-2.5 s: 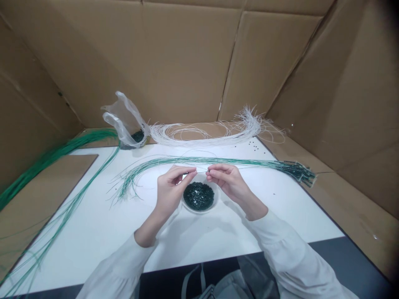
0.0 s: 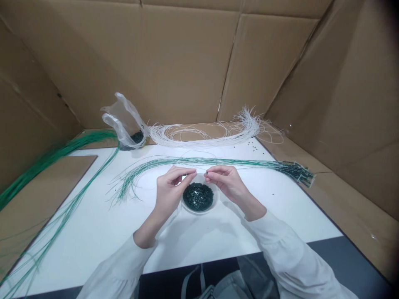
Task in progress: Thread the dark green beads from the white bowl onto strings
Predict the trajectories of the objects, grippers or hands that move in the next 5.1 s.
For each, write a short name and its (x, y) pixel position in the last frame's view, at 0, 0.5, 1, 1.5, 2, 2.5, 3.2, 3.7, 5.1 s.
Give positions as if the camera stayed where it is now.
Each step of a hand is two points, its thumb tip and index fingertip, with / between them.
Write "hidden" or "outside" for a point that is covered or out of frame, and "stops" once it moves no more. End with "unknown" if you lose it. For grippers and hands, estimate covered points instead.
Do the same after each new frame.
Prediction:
left hand: (194, 176)/(196, 172) (194, 175)/(195, 171) (194, 176)/(195, 171) (194, 176)/(196, 172) (197, 178)/(199, 175) (197, 178)/(200, 175) (198, 179)/(200, 175) (198, 179)/(200, 176) (196, 180)/(194, 163)
right hand: (208, 175)/(208, 171) (209, 175)/(208, 171) (209, 175)/(208, 171) (208, 176)/(207, 172) (208, 175)/(208, 170) (207, 175)/(208, 171) (207, 176)/(208, 172) (208, 175)/(208, 171) (202, 181)/(202, 178)

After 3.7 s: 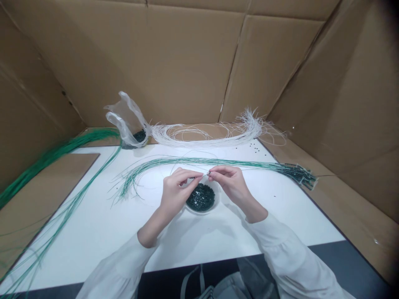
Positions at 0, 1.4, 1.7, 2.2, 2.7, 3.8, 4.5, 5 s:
thin green string: (204, 174) (200, 179) (198, 178) (199, 176) (199, 180) (193, 172) (196, 172) (200, 173)
dark green bead: (209, 174) (202, 179) (201, 178) (198, 177) hidden hidden hidden hidden
left hand: (201, 179)/(203, 176) (198, 180)/(197, 163) (198, 179)/(194, 158) (187, 166)/(192, 159) (201, 182)/(202, 177) (191, 173)/(192, 175) (195, 172)/(195, 173) (197, 174)/(198, 175)
right hand: (211, 175)/(211, 171) (205, 181)/(204, 178) (205, 180)/(203, 177) (207, 175)/(206, 176) (201, 181)/(199, 182) (204, 195)/(196, 198) (204, 179)/(203, 176) (210, 173)/(207, 169)

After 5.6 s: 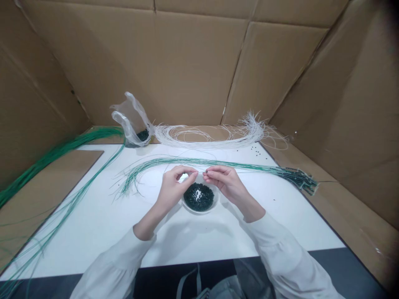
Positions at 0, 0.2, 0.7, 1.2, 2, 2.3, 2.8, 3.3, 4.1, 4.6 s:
dark green bead: (205, 173) (205, 173) (205, 173) (204, 173) (203, 173) (203, 174) (195, 172) (195, 173) hidden hidden
right hand: (209, 173)/(207, 170) (209, 173)/(207, 171) (209, 173)/(208, 171) (206, 175)/(206, 171) (206, 176)/(206, 171) (206, 177)/(204, 171) (208, 172)/(208, 167) (202, 182)/(201, 168) (202, 191)/(200, 195) (207, 180)/(208, 182)

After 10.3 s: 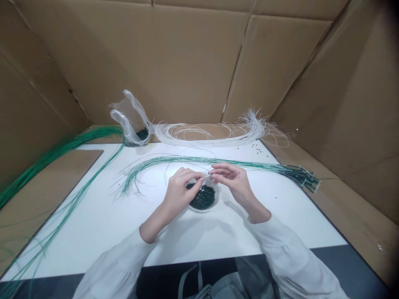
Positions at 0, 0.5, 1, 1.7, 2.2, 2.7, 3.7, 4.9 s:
thin green string: (206, 176) (206, 176) (201, 174) (195, 171) (197, 170) (196, 168) (201, 172) (204, 174)
dark green bead: (210, 174) (209, 174) (202, 173) hidden hidden hidden hidden hidden
dark green bead: hidden hidden hidden hidden hidden (202, 184) (207, 173) (209, 175)
left hand: (203, 179)/(205, 179) (203, 179)/(206, 179) (200, 175)/(200, 169) (192, 170)/(193, 169) (194, 172)/(194, 172) (193, 169)/(193, 170) (198, 173)/(200, 175) (201, 175)/(201, 176)
right hand: (213, 177)/(213, 168) (212, 178)/(211, 168) (206, 185)/(205, 177) (204, 195)/(204, 201) (203, 197)/(204, 204) (204, 185)/(201, 184) (210, 175)/(211, 172) (212, 177)/(212, 174)

